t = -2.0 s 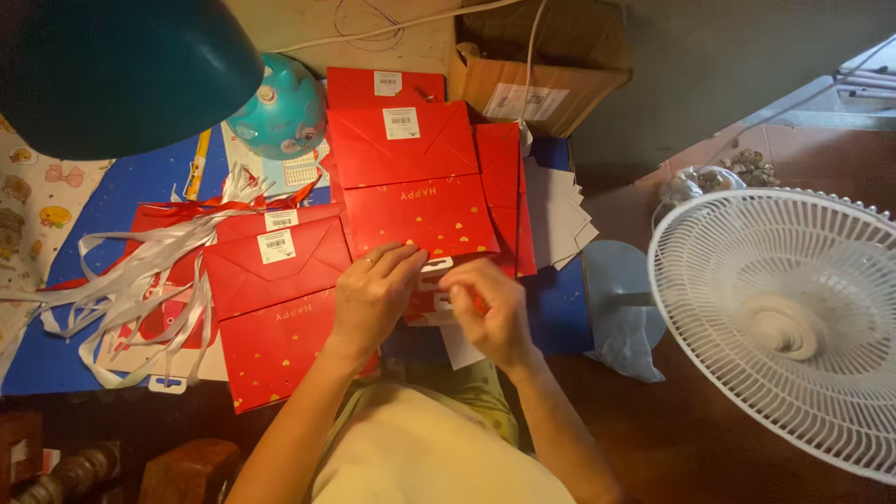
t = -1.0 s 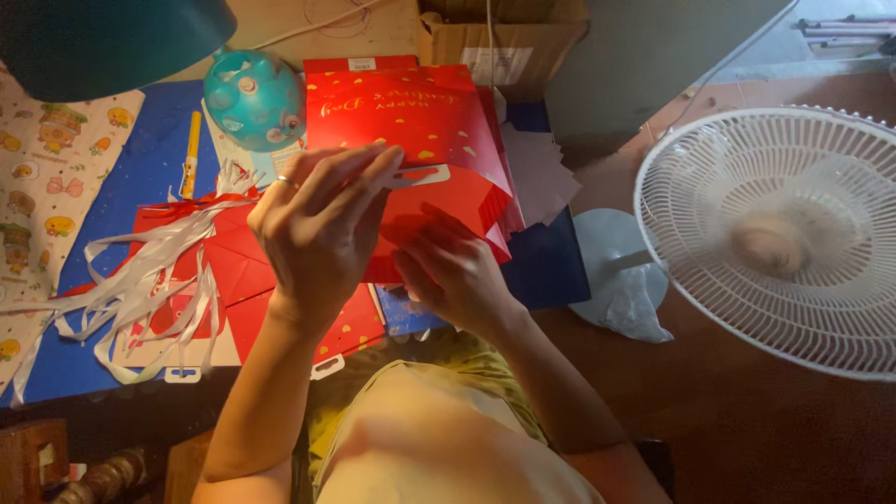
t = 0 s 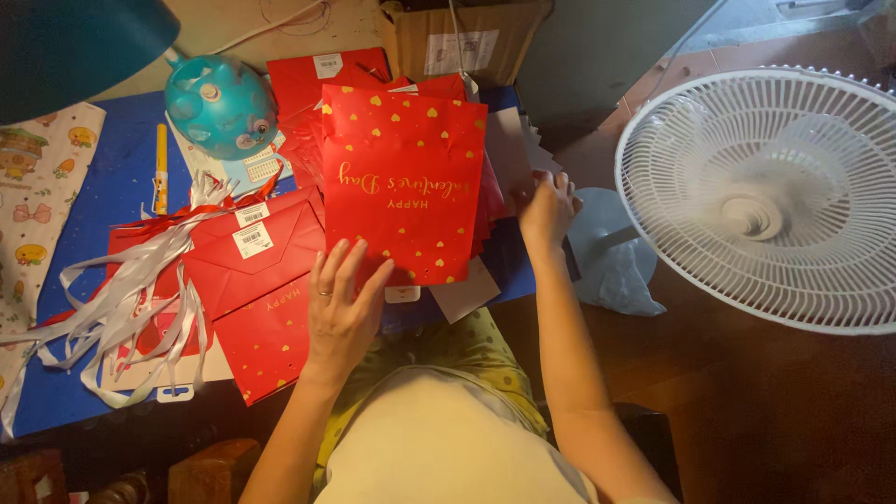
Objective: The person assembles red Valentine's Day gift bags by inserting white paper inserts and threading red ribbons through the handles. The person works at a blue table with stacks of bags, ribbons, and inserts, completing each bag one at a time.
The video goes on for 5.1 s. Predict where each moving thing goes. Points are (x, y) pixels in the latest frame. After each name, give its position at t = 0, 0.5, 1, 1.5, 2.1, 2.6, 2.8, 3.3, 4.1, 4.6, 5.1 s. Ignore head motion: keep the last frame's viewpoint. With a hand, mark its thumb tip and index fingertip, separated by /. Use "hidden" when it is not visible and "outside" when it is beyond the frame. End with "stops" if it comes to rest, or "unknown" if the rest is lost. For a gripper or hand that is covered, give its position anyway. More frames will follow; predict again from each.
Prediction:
red Valentine's gift bag: (400, 185) (401, 161) (273, 296) (275, 294) (254, 272) (274, 246) (266, 253) (267, 253) (263, 291) (257, 268) (284, 308)
white paper insert: (510, 154) (699, 159) (324, 312) hidden hidden hidden hidden hidden hidden hidden hidden
left hand: (373, 286)/(387, 257) (380, 192)/(395, 165) (210, 231)/(197, 210) (264, 245)/(256, 234) (181, 263)/(187, 246) (178, 255)/(172, 237) (167, 241)/(158, 234) (167, 266)/(164, 251) (141, 273)/(130, 252) (212, 331)/(145, 272) (214, 334)/(223, 300)
right hand: (512, 181)/(534, 161) (614, 215)/(646, 193) (454, 278)/(434, 263) (355, 267)/(353, 256) (263, 233)/(253, 219) (252, 228)/(238, 210) (243, 234)/(225, 216) (249, 268)/(223, 248) (352, 313)/(336, 198) (355, 283)/(333, 195) (357, 303)/(344, 255)

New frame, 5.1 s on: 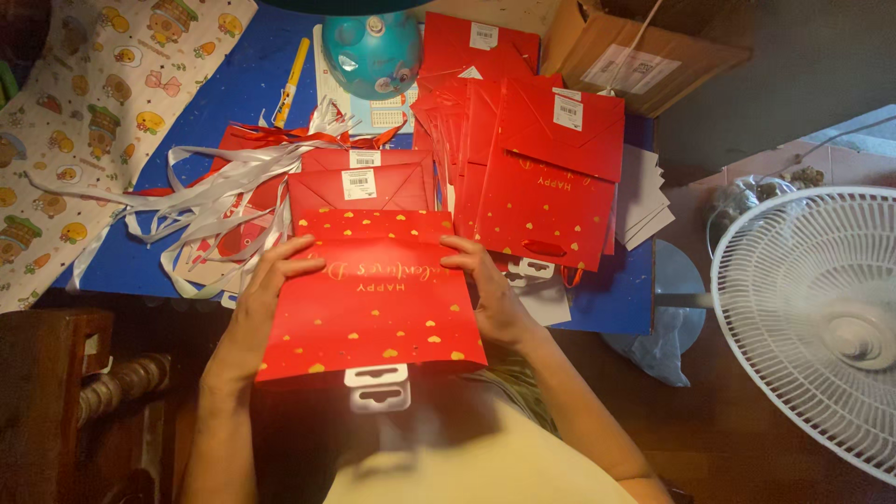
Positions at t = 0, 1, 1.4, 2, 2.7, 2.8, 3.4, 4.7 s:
red Valentine's gift bag: (372, 294) (382, 326) (379, 324) (371, 273) (363, 279) (362, 277) (343, 275) (375, 246)
red ribbon: hidden hidden hidden hidden hidden hidden (217, 152) (440, 224)
left hand: (297, 295)/(317, 266) (331, 276)/(313, 211) (331, 269)/(301, 197) (335, 273)/(323, 234) (337, 130)/(336, 119) (336, 120)/(339, 93) (293, 167)/(284, 158) (356, 341)/(370, 268)
right hand: (438, 311)/(444, 262) (437, 267)/(451, 212) (432, 256)/(441, 207) (445, 249)/(419, 224) (348, 222)/(332, 206) (339, 204)/(323, 191) (299, 168)/(283, 148) (516, 160)/(508, 151)

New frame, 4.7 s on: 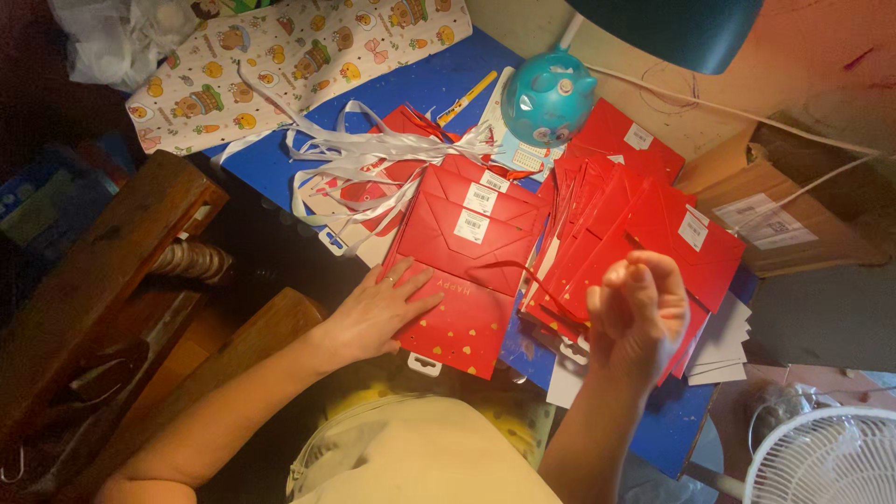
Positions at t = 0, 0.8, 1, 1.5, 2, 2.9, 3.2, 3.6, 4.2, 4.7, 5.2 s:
red Valentine's gift bag: (459, 277) (462, 235) (461, 234) (458, 234) (458, 233) (454, 246) (466, 253) (466, 253) (468, 253) (457, 250) (454, 255)
red ribbon: (543, 288) (481, 452) (443, 379) (414, 328) (428, 333) (460, 284) (465, 260) (455, 254) (464, 284) (452, 310) (439, 325)
left hand: (393, 350)/(441, 293) (443, 310)/(443, 296) (445, 290)/(444, 288) (443, 289)/(448, 291) (448, 297)/(451, 295) (440, 256)/(439, 253) (433, 195)/(432, 199) (416, 175)/(423, 180) (446, 216)/(444, 214) (497, 265)/(504, 255) (494, 301)/(495, 295)
right hand: (644, 271)/(640, 259) (629, 458)/(616, 463) (503, 319)/(502, 315) (462, 303)/(467, 302) (466, 298)/(473, 298) (481, 311)/(482, 306) (480, 313)/(480, 309) (481, 316)/(482, 310) (480, 314)/(532, 286) (467, 316)/(536, 290) (488, 322)/(508, 297)

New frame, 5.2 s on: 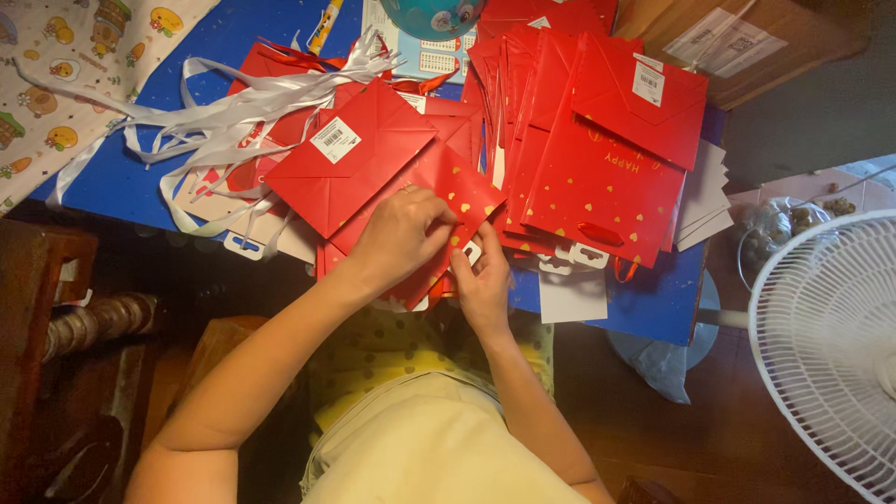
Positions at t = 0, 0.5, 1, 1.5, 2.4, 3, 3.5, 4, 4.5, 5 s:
red Valentine's gift bag: (385, 189) (383, 199) (378, 197) (371, 201) (371, 198) (370, 199) (377, 200) (382, 205) (388, 213) (365, 229)
red ribbon: (399, 273) (407, 271) (399, 270) (405, 247) (402, 249) (413, 244) (500, 246) (450, 251) (418, 216) hidden
left hand: (449, 224)/(448, 217) (449, 234)/(451, 225) (454, 207)/(455, 206) (431, 178)/(452, 200) (431, 187)/(445, 198) (441, 215)/(451, 185) (460, 300)/(467, 214) (435, 253)/(432, 244) (388, 244)/(383, 236) (384, 257)/(393, 238)
right hand: (454, 248)/(465, 213) (476, 261)/(452, 229) (460, 229)/(455, 228) (459, 238)/(458, 222) (505, 235)/(493, 230) (529, 252)/(518, 248) (577, 261)/(561, 260) (457, 323)/(430, 310) (407, 327)/(407, 287) (436, 253)/(447, 221)

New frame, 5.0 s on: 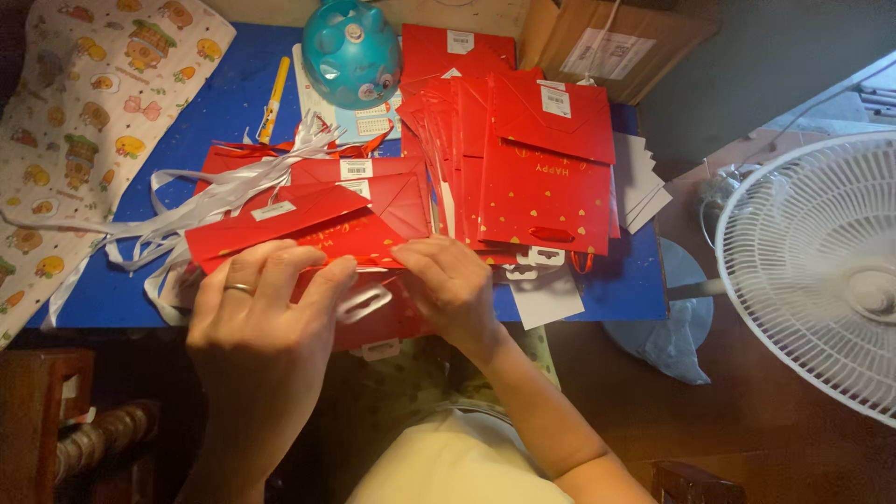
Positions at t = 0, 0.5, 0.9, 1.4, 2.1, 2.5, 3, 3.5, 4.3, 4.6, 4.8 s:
red Valentine's gift bag: (308, 249) (333, 215) (345, 253) (351, 260) (351, 260) (351, 260) (351, 260) (349, 263) stops
red ribbon: hidden hidden hidden (371, 130) (406, 157) (337, 274) (586, 307) (542, 415) (422, 315) (420, 320) (421, 323)
left hand: (340, 278)/(342, 258) (381, 239)/(373, 197) (417, 256)/(390, 222) (386, 127)/(379, 116) (416, 199)/(413, 195) (452, 265)/(456, 260) (433, 256)/(421, 232) (447, 278)/(410, 205) (425, 296)/(389, 238) (422, 285)/(402, 256) (406, 273)/(401, 269)
right hand: (400, 275)/(398, 241) (461, 260)/(453, 241) (458, 284)/(453, 264) (443, 321)/(433, 310) (472, 240)/(464, 218) (473, 247)/(463, 235) (771, 305)/(767, 303) (763, 436)/(762, 446) (430, 277)/(427, 270) (426, 275)/(431, 268) (424, 271)/(427, 268)

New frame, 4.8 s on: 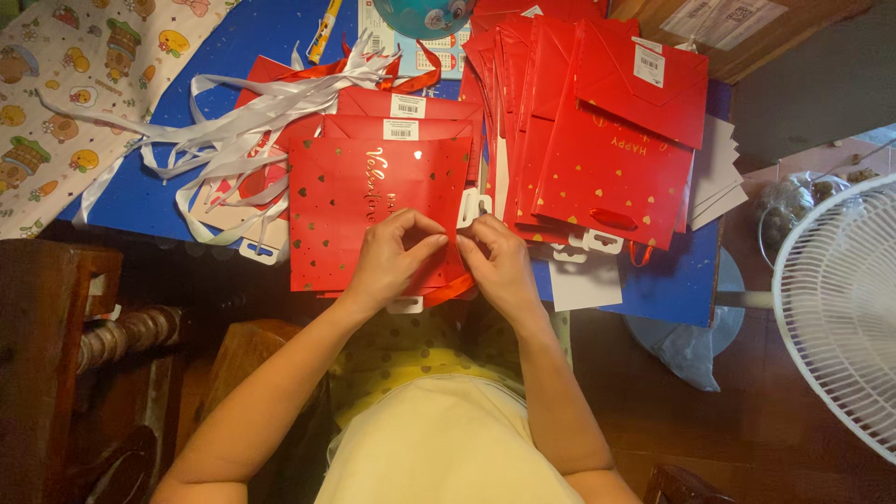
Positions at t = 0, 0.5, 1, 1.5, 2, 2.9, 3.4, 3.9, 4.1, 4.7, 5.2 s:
red Valentine's gift bag: (378, 214) (361, 205) (359, 204) (356, 204) (356, 206) (347, 208) (344, 207) (346, 208) (347, 207) (349, 205) (351, 201)
red ribbon: (448, 291) (457, 232) (417, 207) (401, 174) (409, 238) (413, 232) (389, 234) (392, 214) (398, 209) (427, 202) (420, 223)
left hand: (441, 236)/(437, 231) (382, 182)/(381, 184) (384, 183)/(379, 185) (351, 102)/(345, 108) (425, 138)/(424, 144) (419, 179)/(411, 177) (419, 145)/(427, 153) (388, 123)/(420, 140) (397, 130)/(420, 138) (451, 217)/(426, 174) (409, 215)/(403, 186)
right hand: (461, 238)/(464, 235) (519, 271)/(523, 245) (430, 246)/(437, 212) (432, 251)/(438, 198) (435, 262)/(429, 247) (462, 189)/(457, 162) (429, 190)/(426, 170) (472, 173)/(464, 171) (489, 175)/(481, 170) (522, 189)/(513, 181) (452, 240)/(432, 246)

